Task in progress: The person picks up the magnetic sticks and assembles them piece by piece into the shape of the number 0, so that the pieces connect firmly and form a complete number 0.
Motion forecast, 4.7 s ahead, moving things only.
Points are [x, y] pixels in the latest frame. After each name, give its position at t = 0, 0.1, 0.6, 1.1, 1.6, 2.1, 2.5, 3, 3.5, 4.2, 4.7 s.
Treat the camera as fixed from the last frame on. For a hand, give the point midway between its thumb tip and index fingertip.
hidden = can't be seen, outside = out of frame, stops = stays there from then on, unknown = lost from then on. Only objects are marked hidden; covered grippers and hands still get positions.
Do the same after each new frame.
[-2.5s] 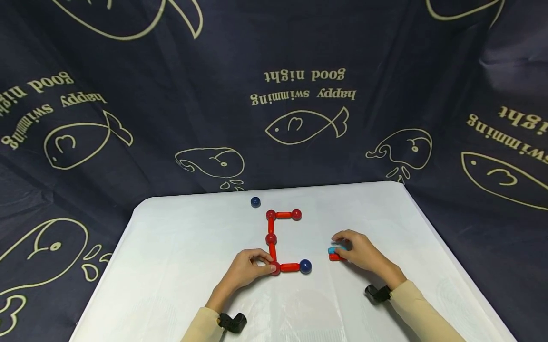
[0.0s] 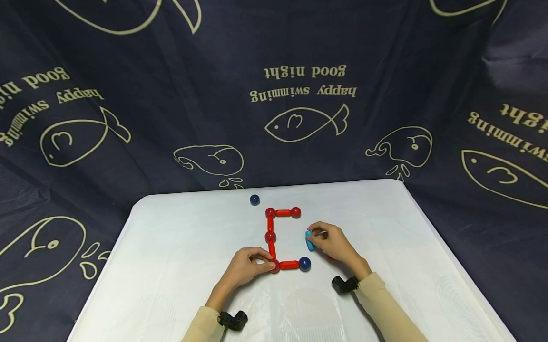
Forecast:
right hand: [309, 236] [309, 236] [306, 237] [304, 242] [304, 256] [305, 264] stops

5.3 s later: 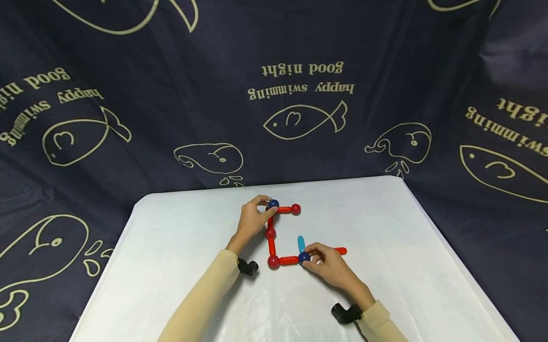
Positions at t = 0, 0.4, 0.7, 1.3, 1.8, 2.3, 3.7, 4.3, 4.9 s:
dark blue magnetic ball: [273, 204] [281, 213] [287, 218] [295, 222] [298, 226] [299, 229] stops
left hand: [275, 205] [283, 213] [289, 217] [297, 220] [300, 224] [301, 228] [271, 232] stops
right hand: [305, 260] [304, 260] [304, 259] [304, 260] [304, 260] [304, 260] [311, 258] [329, 250] [333, 254]

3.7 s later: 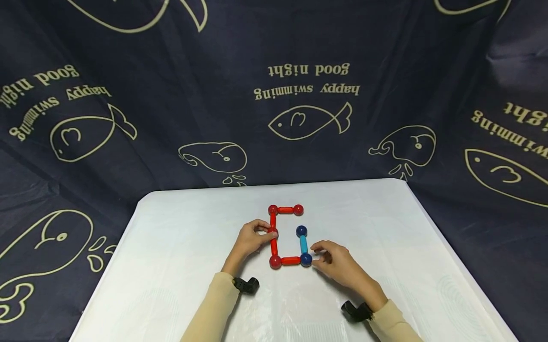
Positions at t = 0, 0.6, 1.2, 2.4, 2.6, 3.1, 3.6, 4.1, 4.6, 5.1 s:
red magnetic stick: [342, 252] [342, 252] [339, 252] [335, 247] [333, 244] [326, 238] [319, 232] [314, 228] [311, 223] [307, 218]
right hand: [313, 259] [331, 251] [335, 255] [331, 250] [330, 246] [325, 236] [317, 229] [313, 224] [310, 219] [308, 214]

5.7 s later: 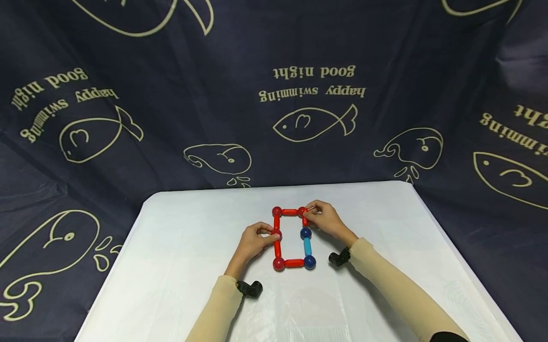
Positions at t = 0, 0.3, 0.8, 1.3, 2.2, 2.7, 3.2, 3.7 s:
light blue magnetic stick: [307, 247] [307, 247] [307, 247] [307, 247] [307, 247] [309, 248] [305, 243] [299, 239]
dark blue magnetic ball: [306, 233] [306, 233] [306, 233] [306, 233] [306, 233] [307, 234] [303, 231] [296, 225]
right hand: [306, 213] [305, 215] [304, 216] [306, 217] [308, 218] [310, 234] [305, 230] [299, 224]

